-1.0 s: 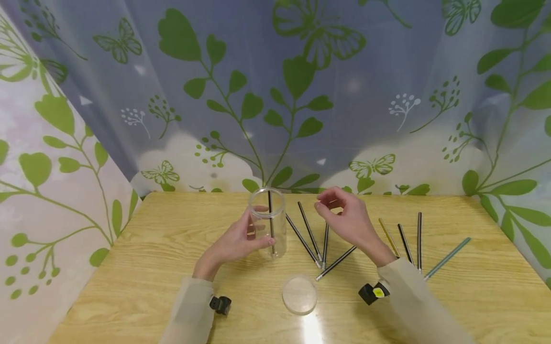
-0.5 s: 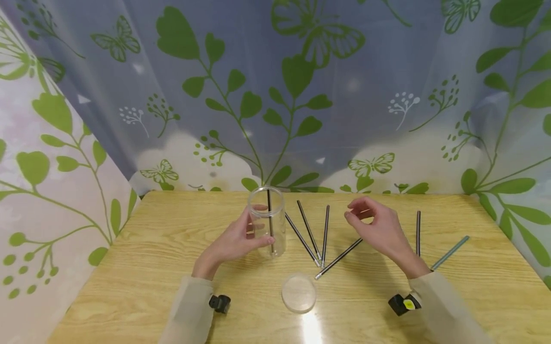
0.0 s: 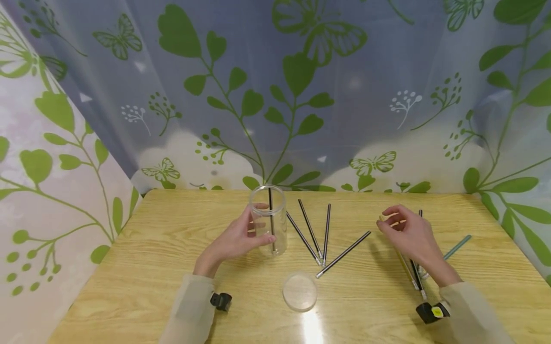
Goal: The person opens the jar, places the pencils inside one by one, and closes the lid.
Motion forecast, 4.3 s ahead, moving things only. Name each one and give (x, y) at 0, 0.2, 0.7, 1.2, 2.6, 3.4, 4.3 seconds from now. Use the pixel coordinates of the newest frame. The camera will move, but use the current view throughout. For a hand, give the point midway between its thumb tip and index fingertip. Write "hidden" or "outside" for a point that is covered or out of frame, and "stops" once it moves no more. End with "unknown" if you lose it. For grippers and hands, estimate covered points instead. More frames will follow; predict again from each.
yellow pencil: (399, 254) (399, 254) (398, 252) (396, 251) (398, 247) (389, 218) (369, 195)
right hand: (374, 216) (380, 220) (382, 229) (382, 232) (389, 216) (395, 189) (382, 170)

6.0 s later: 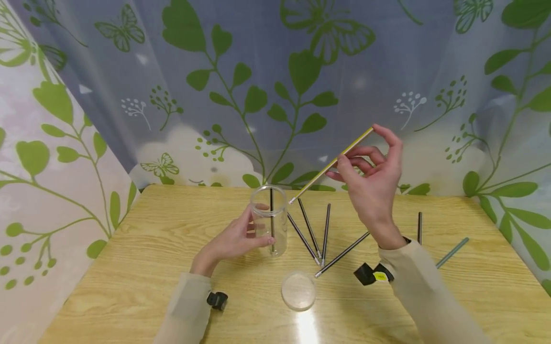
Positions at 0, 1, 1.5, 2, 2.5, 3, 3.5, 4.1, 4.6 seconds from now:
yellow pencil: (331, 165) (292, 179) (283, 197) (279, 214) (276, 221) (275, 223) stops
right hand: (350, 145) (304, 161) (285, 176) (280, 187) (277, 199) (277, 197) (283, 194) (304, 198) (319, 202)

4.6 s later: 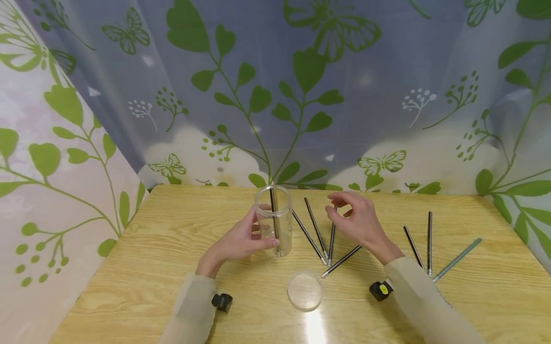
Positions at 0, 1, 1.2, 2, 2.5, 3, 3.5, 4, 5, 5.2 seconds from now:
dark blue pencil: (332, 237) (332, 237) (332, 236) (341, 230) (348, 211) (348, 194) (348, 185) (345, 174) (325, 162) (326, 164)
right hand: (325, 202) (330, 214) (330, 214) (338, 205) (349, 188) (354, 173) (355, 163) (356, 154) (334, 142) (332, 142)

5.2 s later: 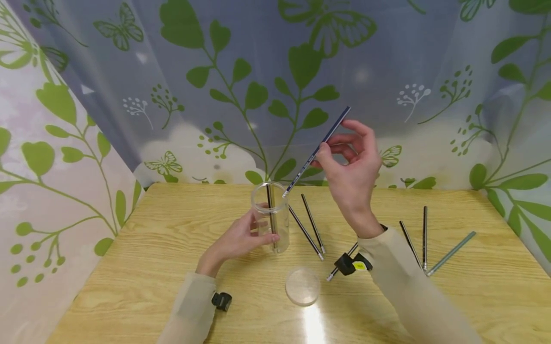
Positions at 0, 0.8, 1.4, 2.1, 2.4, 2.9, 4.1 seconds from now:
dark blue pencil: (316, 153) (297, 165) (290, 173) (280, 202) (279, 213) (278, 217) (277, 218)
right hand: (327, 138) (311, 143) (297, 151) (278, 177) (277, 187) (277, 195) (299, 194)

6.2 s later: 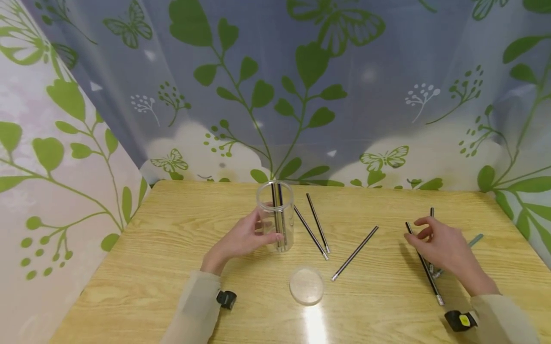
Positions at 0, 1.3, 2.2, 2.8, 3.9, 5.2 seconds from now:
black striped pencil: (424, 263) (417, 253) (416, 219) (415, 191) (388, 165) (354, 149)
right hand: (402, 227) (403, 223) (418, 198) (425, 172) (408, 140) (374, 127)

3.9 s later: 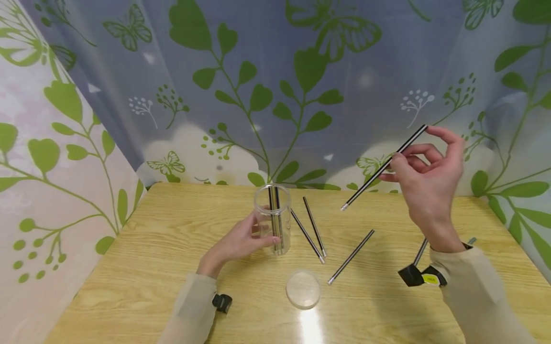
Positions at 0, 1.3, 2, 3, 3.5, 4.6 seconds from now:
black striped pencil: (384, 168) (349, 153) (326, 155) (300, 168) (287, 182) (282, 209)
right hand: (403, 145) (370, 131) (344, 135) (311, 150) (291, 162) (277, 189)

